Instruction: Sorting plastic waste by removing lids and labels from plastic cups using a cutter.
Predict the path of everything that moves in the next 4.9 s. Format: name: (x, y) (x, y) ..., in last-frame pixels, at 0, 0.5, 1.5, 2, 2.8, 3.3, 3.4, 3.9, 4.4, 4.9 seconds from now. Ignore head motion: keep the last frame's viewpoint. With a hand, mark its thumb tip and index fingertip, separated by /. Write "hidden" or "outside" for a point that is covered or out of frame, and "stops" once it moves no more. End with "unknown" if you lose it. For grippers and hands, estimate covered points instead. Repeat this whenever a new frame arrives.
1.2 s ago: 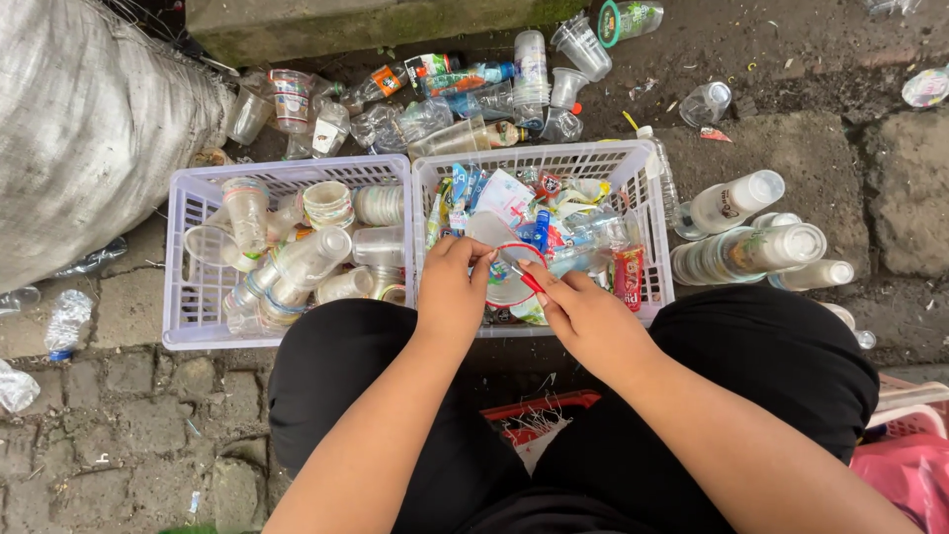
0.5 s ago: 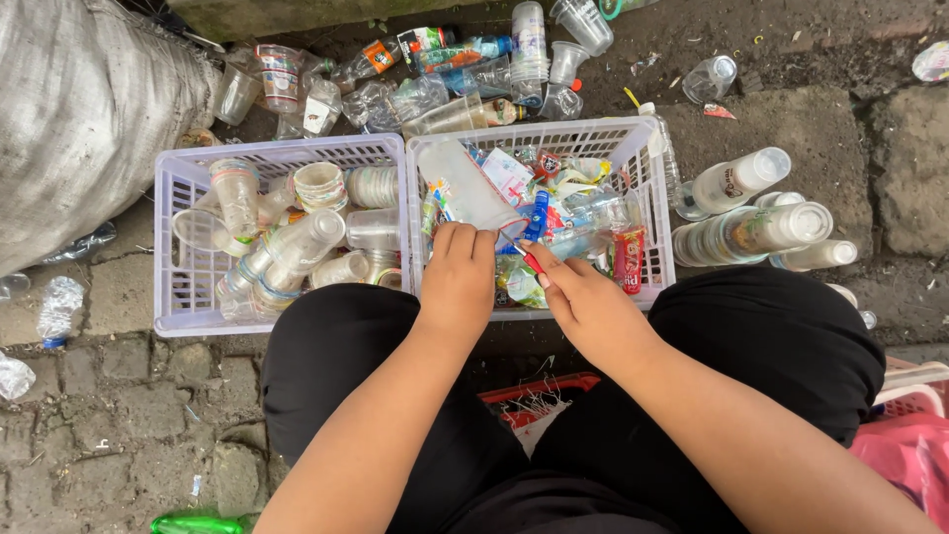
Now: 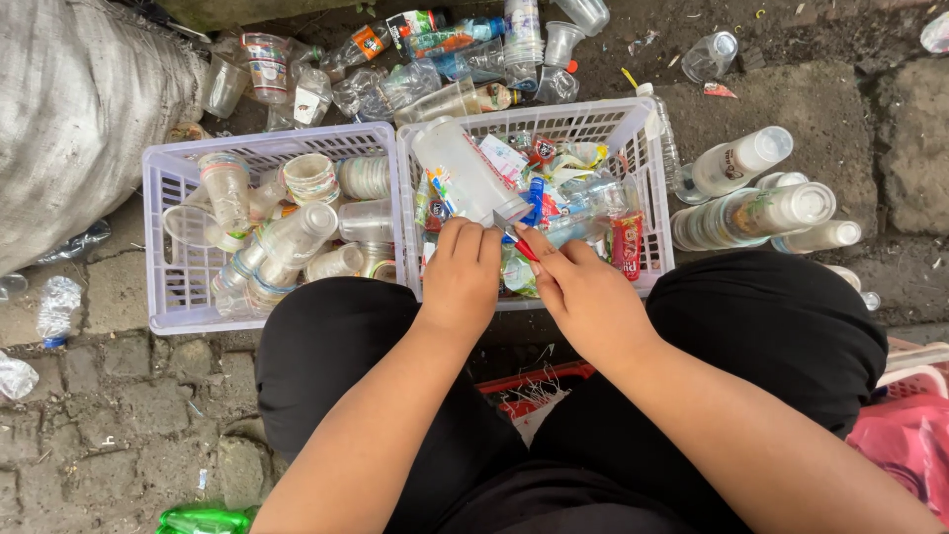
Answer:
clear plastic cup with red rim: (469, 178) (489, 202) (514, 278) (487, 282) (488, 284) (484, 285) (483, 281) (480, 281) (480, 295) (491, 299)
red-handled cutter: (525, 248) (582, 211) (542, 238) (527, 233) (539, 229) (527, 244) (528, 243) (521, 247) (516, 258) (529, 257)
left hand: (491, 233)/(492, 233) (487, 222)/(485, 229) (515, 254)/(520, 243) (494, 242)/(491, 238) (495, 241)/(497, 236) (482, 249)/(483, 225) (485, 246)/(473, 237) (482, 256)/(480, 243) (471, 264)/(484, 245) (485, 256)/(499, 239)
right hand: (536, 271)/(523, 231) (581, 226)/(580, 182) (530, 260)/(537, 239) (526, 257)/(531, 239) (534, 252)/(540, 242) (535, 270)/(537, 243) (525, 264)/(531, 242) (520, 271)/(527, 261) (527, 280)/(530, 256) (536, 284)/(542, 261)

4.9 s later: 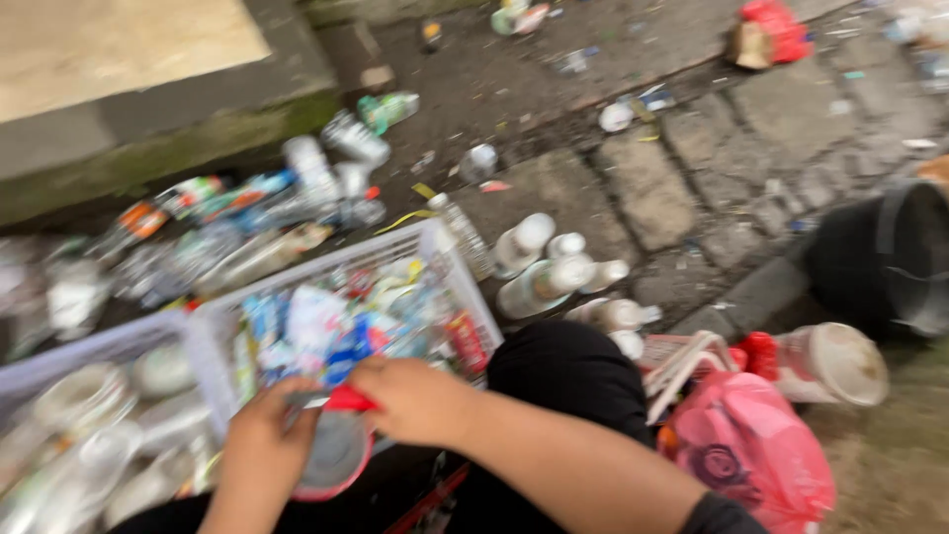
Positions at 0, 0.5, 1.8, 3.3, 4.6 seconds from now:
clear plastic cup with red rim: (326, 451) (320, 417) (270, 399) (330, 380) (259, 386)
red-handled cutter: (344, 399) (391, 333) (348, 373) (389, 341) (366, 381)
left hand: (307, 409)/(317, 387) (304, 378)/(302, 375) (320, 388)/(309, 399) (328, 397)/(315, 412) (320, 397)/(312, 419)
right hand: (357, 424)/(359, 396) (371, 355)/(373, 352) (359, 392)/(357, 373) (367, 360)/(369, 340) (365, 392)/(373, 381)

